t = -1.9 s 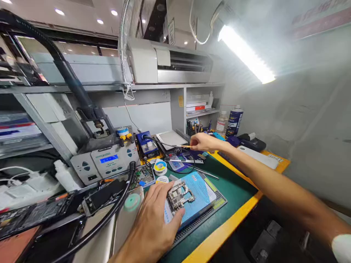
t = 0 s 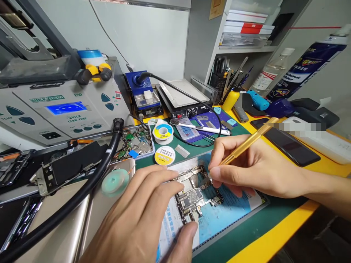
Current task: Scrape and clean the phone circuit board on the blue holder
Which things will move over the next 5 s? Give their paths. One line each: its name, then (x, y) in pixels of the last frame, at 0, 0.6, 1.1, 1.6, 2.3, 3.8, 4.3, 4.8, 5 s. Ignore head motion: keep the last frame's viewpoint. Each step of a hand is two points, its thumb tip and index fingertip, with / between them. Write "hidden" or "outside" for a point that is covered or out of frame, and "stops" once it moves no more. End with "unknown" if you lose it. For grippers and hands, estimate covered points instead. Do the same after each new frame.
gold-handled craft knife: (241, 148) (238, 160) (237, 161) (255, 174) (263, 181) (270, 188) (270, 184) (267, 189) (267, 192)
left hand: (176, 211)/(184, 190) (177, 213)/(184, 185) (178, 211)/(185, 180) (179, 212)/(185, 184) (177, 212)/(185, 184) (175, 210)/(181, 175) unknown
right hand: (210, 191)/(219, 175) (205, 202)/(213, 188) (203, 198)/(214, 187) (212, 199)/(220, 195) (214, 199)/(225, 204) (218, 203)/(229, 208) (218, 201)/(231, 203) (215, 207)/(225, 210) (213, 208)/(224, 210)

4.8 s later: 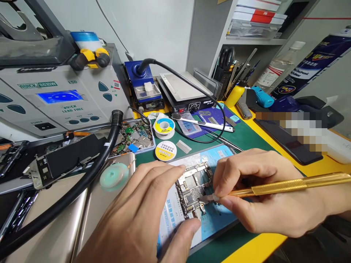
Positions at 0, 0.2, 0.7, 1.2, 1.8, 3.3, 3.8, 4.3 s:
gold-handled craft knife: (276, 188) (275, 191) (277, 194) (278, 190) (277, 190) (253, 155) (249, 146) (250, 160)
left hand: (175, 207)/(183, 172) (175, 207)/(184, 171) (177, 206)/(184, 171) (177, 206)/(184, 171) (184, 207)/(185, 173) (180, 206)/(186, 177) (182, 207)/(189, 177) (182, 209)/(187, 176)
right hand: (218, 204)/(230, 207) (216, 205)/(229, 207) (220, 206)/(232, 207) (221, 203)/(233, 207) (220, 198)/(233, 203) (233, 187)/(226, 179) (221, 174)/(234, 170) (230, 196)/(229, 189)

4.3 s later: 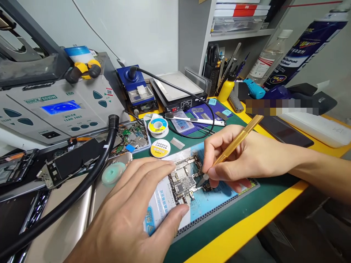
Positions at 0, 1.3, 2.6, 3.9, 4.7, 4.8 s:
right hand: (213, 182)/(212, 177) (212, 178)/(216, 170) (209, 181)/(214, 168) (210, 185)/(213, 171) (206, 172)/(210, 164) (204, 172)/(211, 163)

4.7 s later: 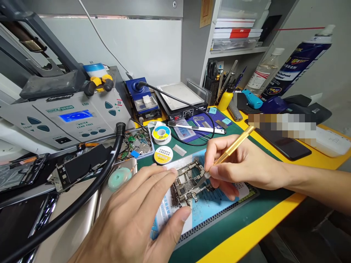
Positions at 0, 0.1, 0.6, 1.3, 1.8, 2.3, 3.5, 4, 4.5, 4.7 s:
gold-handled craft knife: (227, 153) (226, 153) (219, 145) (221, 151) (226, 157) (221, 146) (223, 128) (224, 132) (225, 139) (220, 144)
left hand: (179, 204)/(180, 178) (179, 204)/(180, 177) (180, 205)/(180, 179) (176, 199)/(185, 186) (172, 200)/(188, 204) (160, 191)/(175, 196) unknown
right hand: (207, 178)/(211, 171) (205, 178)/(211, 169) (197, 160)/(217, 174) (196, 180)/(207, 175) (199, 198)/(200, 184) (199, 167)/(210, 170) (201, 146)/(213, 149) (203, 151)/(214, 151) (211, 163)/(215, 163) (209, 169)/(208, 167)

